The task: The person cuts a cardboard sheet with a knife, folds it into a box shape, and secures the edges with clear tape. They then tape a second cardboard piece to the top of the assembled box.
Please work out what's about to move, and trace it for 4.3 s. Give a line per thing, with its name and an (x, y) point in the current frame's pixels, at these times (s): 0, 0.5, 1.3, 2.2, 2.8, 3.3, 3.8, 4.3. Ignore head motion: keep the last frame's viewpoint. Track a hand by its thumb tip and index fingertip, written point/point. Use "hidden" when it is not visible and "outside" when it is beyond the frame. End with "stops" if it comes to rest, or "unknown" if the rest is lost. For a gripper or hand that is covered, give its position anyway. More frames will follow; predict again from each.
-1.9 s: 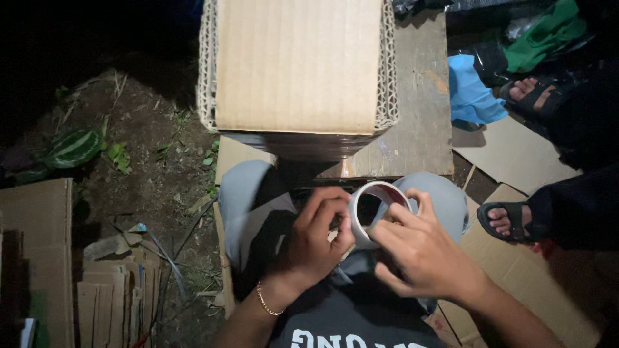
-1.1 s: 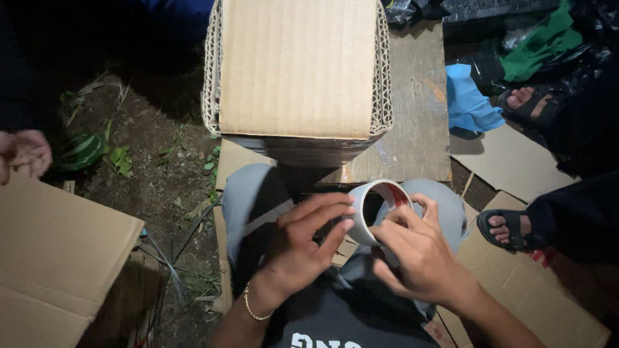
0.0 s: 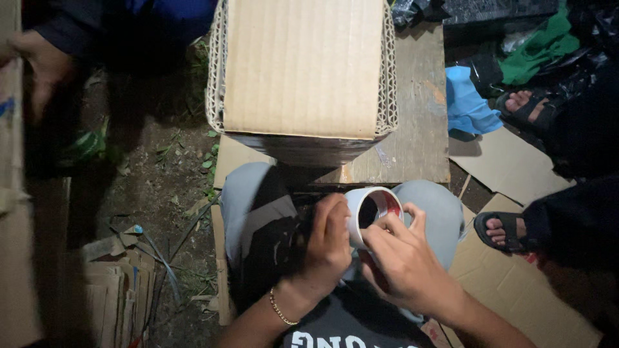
left hand: (347, 218)/(349, 200) (345, 212)/(341, 196) (352, 225)/(350, 217) (346, 224)/(342, 212) (368, 237)/(354, 199) (354, 228)/(353, 205) (349, 216)/(349, 206) (348, 224)/(344, 213)
right hand: (365, 261)/(362, 241) (362, 259)/(358, 239) (382, 269)/(375, 240) (381, 268)/(372, 242) (376, 259)/(371, 231) (375, 257)/(371, 230) (375, 266)/(371, 235) (376, 264)/(370, 242)

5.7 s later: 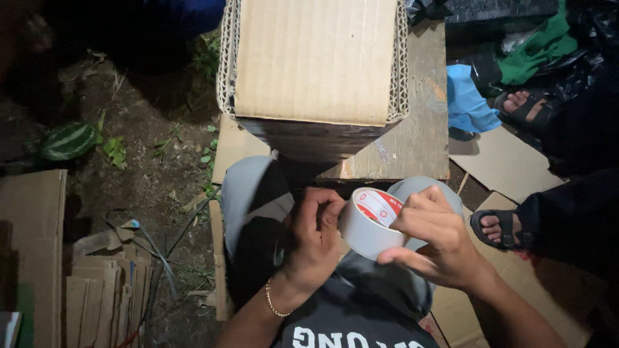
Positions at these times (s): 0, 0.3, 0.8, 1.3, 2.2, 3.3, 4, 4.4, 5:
roll of clear tape: (373, 223) (373, 223) (364, 230) (350, 240) (507, 4) (450, 48) (447, 39) (428, 35) (526, 68)
left hand: (338, 201)/(335, 202) (334, 201)/(333, 201) (324, 204)/(322, 208) (279, 226)/(276, 233) (181, 1)/(200, 37) (239, 79)/(230, 59) (303, 171)/outside (310, 141)/outside (316, 150)/outside
right hand: (379, 262)/(394, 231) (380, 261)/(394, 228) (358, 270)/(367, 226) (345, 256)/(351, 240) (440, 68)/outside (425, 76)/outside (426, 47)/outside outside outside/(516, 10)

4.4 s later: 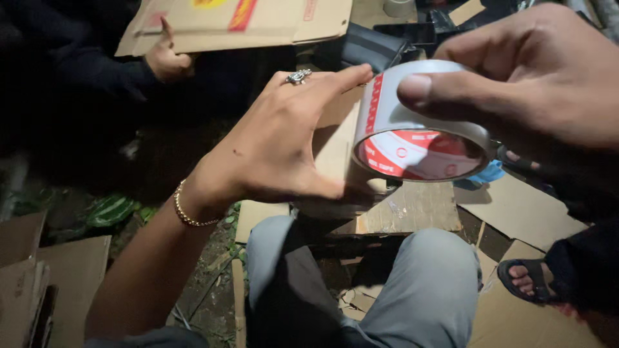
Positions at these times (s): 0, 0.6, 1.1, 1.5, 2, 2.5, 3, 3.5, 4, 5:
roll of clear tape: (423, 122) (497, 132) (478, 152) (449, 161) (421, 165) (412, 185) (384, 188) (399, 196) (383, 205) (347, 203)
tall cardboard box: (339, 155) (343, 153) (343, 151) (336, 152) (332, 152) (345, 154) (352, 127) (332, 112) (339, 107) (340, 102)
left hand: (347, 195)/(358, 67) (355, 200)/(352, 82) (352, 211)/(351, 84) (348, 213)/(345, 85) (344, 212)/(344, 87) (332, 209)/(383, 91) (373, 45)/(341, 57) (428, 40)/(385, 63) (460, 105)/(359, 68) (440, 134)/(363, 58)
right hand: (406, 86)/(406, 85) (470, 83)/(481, 96) (454, 110)/(459, 134) (448, 126)/(440, 153) (439, 126)/(442, 157) (447, 159)/(438, 183) (411, 208)/(393, 189) (415, 232)/(406, 194) (385, 218)/(377, 204) (427, 162)/(427, 165)

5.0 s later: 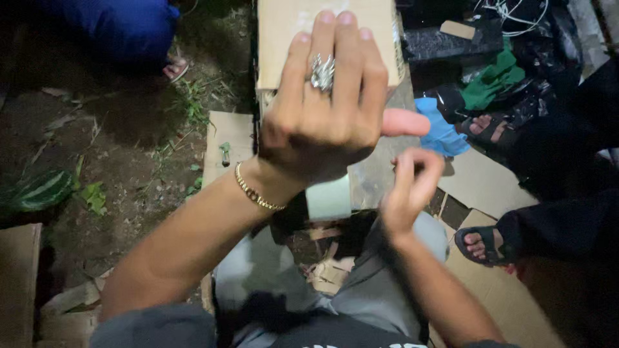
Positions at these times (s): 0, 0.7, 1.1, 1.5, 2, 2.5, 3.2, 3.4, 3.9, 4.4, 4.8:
roll of clear tape: (328, 196) (328, 196) (308, 201) (311, 220) (306, 221) (309, 216) (294, 235) (298, 244) (323, 234) (319, 256) (339, 252)
tall cardboard box: (324, 82) (299, 124) stops
thin knife blade: hidden (362, 167) (403, 159) (321, 183) (358, 172) (368, 203) stops
left hand: (427, 124)/(349, 34) (417, 121)/(349, 36) (310, 196)/(278, 162) (305, 200)/(310, 178) (303, 200)/(309, 179) (306, 199)/(311, 176) (301, 209)/(300, 199) (291, 238)/(291, 218) (315, 234)/(300, 224) (283, 231)/(283, 212) (285, 228)/(289, 225)
right hand: (406, 152)/(405, 154) (367, 171)/(372, 169) (408, 178)/(422, 165) (366, 188)/(342, 178) (384, 183)/(378, 168) (384, 167)/(394, 151) (258, 132)/(280, 89) (267, 138)/(294, 95) (320, 274)/(330, 243) (335, 309)/(329, 273) (362, 315)/(359, 244)

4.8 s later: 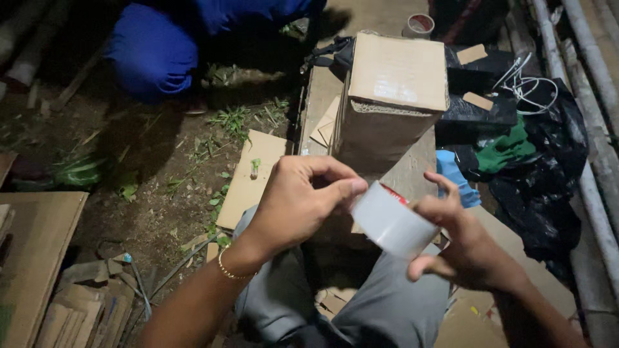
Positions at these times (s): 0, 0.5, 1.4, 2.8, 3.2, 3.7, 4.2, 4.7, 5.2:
roll of clear tape: (395, 219) (505, 165) (512, 74) (499, 77) (497, 81) (501, 72) (492, 103) (511, 146) (484, 159)
tall cardboard box: (391, 106) (391, 106) (391, 106) (391, 106) (391, 106) (391, 106) (394, 122) (395, 129) (401, 121)
left hand: (359, 186)/(360, 187) (326, 109)/(334, 121) (327, 64)/(331, 79) (331, 103)/(313, 94) (342, 80)/(359, 6) (440, 132)/outside (408, 151)/outside (420, 146)/outside (415, 148)/outside
right hand: (405, 281)/(411, 217) (500, 135)/(501, 123) (487, 19)/(489, 26) (481, 24)/(477, 35) (479, 27)/(472, 37) (498, 24)/(475, 29) (504, 50)/(485, 88) (511, 99)/(504, 128) (501, 121)/(479, 136)

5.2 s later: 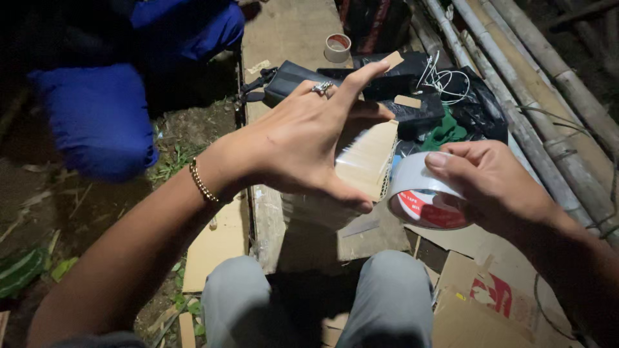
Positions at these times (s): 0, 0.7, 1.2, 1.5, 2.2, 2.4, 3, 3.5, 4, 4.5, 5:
roll of clear tape: (430, 190) (403, 209) (383, 207) (381, 210) (379, 195) (384, 201) (359, 224) (356, 223) (356, 223) (342, 246) (344, 264)
tall cardboard box: (343, 179) (340, 170) (353, 143) (350, 142) (337, 147) (341, 148) (359, 132) (364, 125) (345, 145) stops
thin knife blade: (360, 229) (360, 229) hidden hidden hidden hidden hidden hidden hidden (397, 193) (369, 195)
left hand: (364, 208)/(382, 57) (346, 195)/(401, 131) (321, 147)/(368, 98) (364, 49)/(346, 69) (435, 82)/(380, 86) (466, 99)/(390, 68) (482, 165)/(400, 127) (465, 172)/(410, 106) (401, 133)/(377, 99) (347, 226)/(330, 208) (353, 234)/(354, 222)
right hand: (435, 154)/(420, 168) (439, 187)/(414, 199) (383, 223)/(385, 193) (373, 220)/(377, 193) (368, 211)/(373, 190) (375, 216)/(379, 190) (351, 215)/(358, 210) (417, 202)/(420, 189) (367, 220)/(369, 214) (410, 209)/(409, 194) (408, 202)/(391, 192)

